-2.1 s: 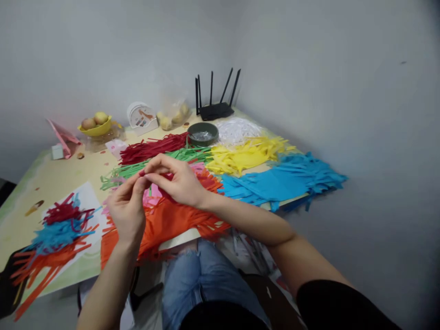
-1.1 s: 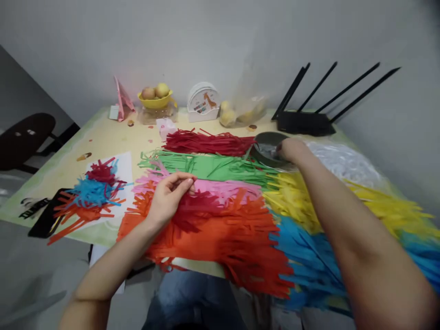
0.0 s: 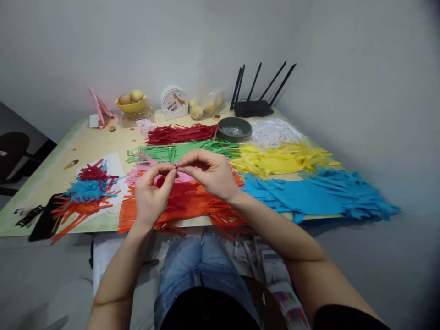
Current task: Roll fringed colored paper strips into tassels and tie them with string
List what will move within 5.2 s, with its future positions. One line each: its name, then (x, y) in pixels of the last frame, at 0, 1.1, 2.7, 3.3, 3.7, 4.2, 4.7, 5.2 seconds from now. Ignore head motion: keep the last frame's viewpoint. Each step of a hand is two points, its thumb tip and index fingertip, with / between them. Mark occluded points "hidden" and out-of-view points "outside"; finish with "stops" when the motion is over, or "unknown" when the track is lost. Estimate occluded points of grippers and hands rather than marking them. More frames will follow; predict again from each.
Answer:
dark red paper tassel: (172, 186) (181, 185) hidden (94, 171) stops
dark red fringed paper sheet: (182, 134) (182, 134) (182, 134) (182, 134) (189, 128) (189, 128) (187, 127) (168, 114)
right hand: (177, 168)/(179, 169) (177, 172)/(174, 160) (198, 135)/(197, 137) (197, 134)/(197, 134) (201, 133)/(198, 134) (201, 133)/(198, 135) (185, 140)/(184, 139) (187, 127)/(189, 124)

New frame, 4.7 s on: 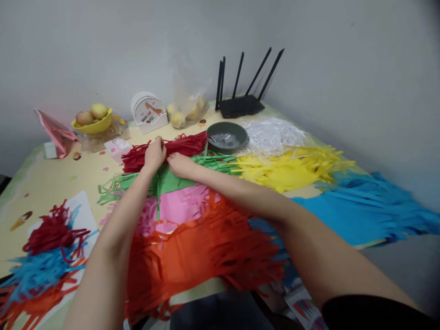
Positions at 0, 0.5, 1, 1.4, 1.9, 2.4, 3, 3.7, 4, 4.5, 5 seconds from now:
dark red fringed paper sheet: (169, 148) (143, 136) (75, 138) (146, 203) (177, 220) (191, 247) (189, 256) (201, 248) (194, 242) (187, 243) (189, 244)
left hand: (163, 148)/(165, 145) (117, 145)/(118, 142) (30, 128)/(25, 105) (125, 268)/(124, 240) (128, 289)/(140, 256) outside outside/(154, 329) outside/(195, 306) (174, 326)/(153, 318) outside/(145, 320) outside
right hand: (170, 164)/(169, 161) (170, 146)/(172, 141) (151, 135)/(150, 128) (157, 245)/(173, 231) (256, 288)/(234, 255) (305, 309)/outside unknown

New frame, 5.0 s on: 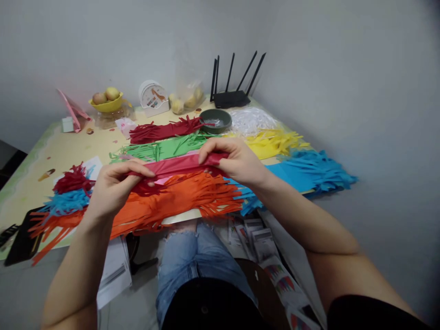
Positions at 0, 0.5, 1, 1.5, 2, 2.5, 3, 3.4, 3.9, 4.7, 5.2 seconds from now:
dark red fringed paper sheet: (177, 165) (176, 165) (176, 163) (174, 162) (177, 164) (175, 168) (180, 177) (175, 169) (178, 145) (162, 140) (162, 142)
left hand: (145, 172)/(151, 177) (144, 174)/(154, 177) (158, 171)/(153, 171) (150, 170)/(153, 172) (159, 173)/(160, 172) (153, 177)/(153, 174) (173, 180)/(179, 180) (164, 173)/(171, 170) (160, 140)/(162, 137) (150, 123)/(148, 126) (160, 130)/(156, 131)
right hand: (204, 162)/(198, 165) (212, 162)/(199, 170) (194, 160)/(194, 160) (198, 158)/(189, 160) (194, 162)/(195, 161) (196, 169)/(190, 167) (196, 181)/(186, 186) (179, 172)/(173, 175) (160, 134)/(163, 136) (211, 119)/(215, 116) (207, 109)/(206, 108)

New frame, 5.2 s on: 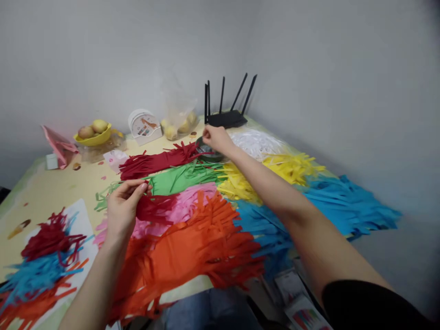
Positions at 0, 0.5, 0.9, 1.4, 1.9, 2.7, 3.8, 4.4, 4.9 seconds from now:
dark red fringed paper sheet: (151, 207) (153, 227) (150, 251) (142, 275) (138, 286) (51, 239) stops
small clear tie: (203, 137) (154, 209) (145, 237) (135, 267) (125, 277) hidden hidden hidden hidden
left hand: (149, 184)/(145, 182) (153, 211)/(152, 207) (142, 241)/(147, 240) (136, 270)/(130, 261) (126, 286)/(130, 264) (37, 224)/(33, 224) (154, 156)/(157, 156) (169, 211)/(168, 209) (165, 227)/(168, 222)
right hand: (204, 141)/(202, 139) (155, 214)/(156, 210) (145, 242)/(148, 236) (122, 291)/(137, 259) (120, 285)/(118, 283) (171, 209)/(170, 208) (180, 216)/(176, 212) (180, 212)/(178, 210) (175, 220)/(170, 213)

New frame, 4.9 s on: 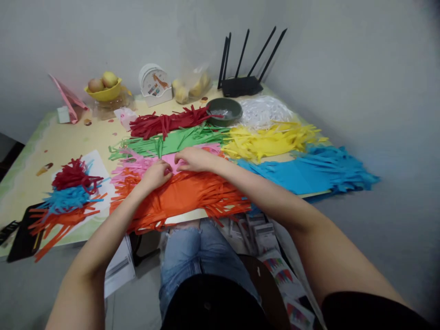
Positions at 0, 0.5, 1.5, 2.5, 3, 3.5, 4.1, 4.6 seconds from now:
pink fringed paper sheet: (170, 163) (170, 163) (171, 163) (150, 150) (30, 146) (21, 168) (164, 167) (169, 166)
left hand: (170, 173)/(173, 172) (170, 180)/(167, 187) (173, 162)/(168, 166) (117, 152)/(119, 152) outside (69, 124)/(68, 126) (156, 173)/(153, 175) (135, 175)/(140, 162)
right hand: (180, 167)/(176, 163) (183, 168)/(181, 169) (179, 157)/(180, 155) (172, 165)/(172, 155) (174, 153)/(175, 145) (171, 157)/(169, 150) (176, 163)/(176, 164) (196, 165)/(191, 155)

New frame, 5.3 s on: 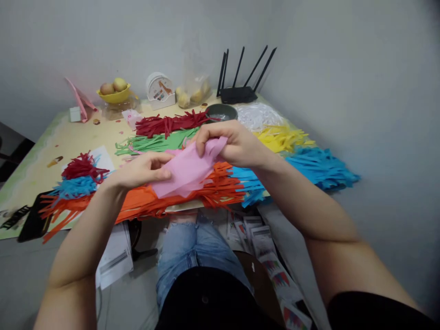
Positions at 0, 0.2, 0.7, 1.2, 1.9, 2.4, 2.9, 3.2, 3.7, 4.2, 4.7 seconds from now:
pink fringed paper sheet: (187, 169) (187, 163) (192, 153) (184, 156) (188, 155) (179, 159) (180, 155) (177, 156) (180, 153) (182, 154) (179, 157)
left hand: (177, 177)/(184, 169) (182, 181)/(183, 161) (184, 162)/(181, 144) (155, 159)/(160, 152) (176, 167)/(168, 161) (176, 165)/(157, 164) (155, 157)/(158, 160) (159, 159)/(156, 170) (166, 159)/(159, 159) (162, 161)/(163, 161) (165, 166)/(163, 161)
right hand: (206, 150)/(202, 157) (212, 146)/(208, 150) (207, 142)/(206, 136) (211, 146)/(202, 148) (215, 147)/(202, 151) (192, 153)/(189, 149) (205, 147)/(198, 151) (209, 149)/(200, 159) (197, 151)/(200, 151) (202, 148)/(200, 151) (196, 153)/(192, 152)

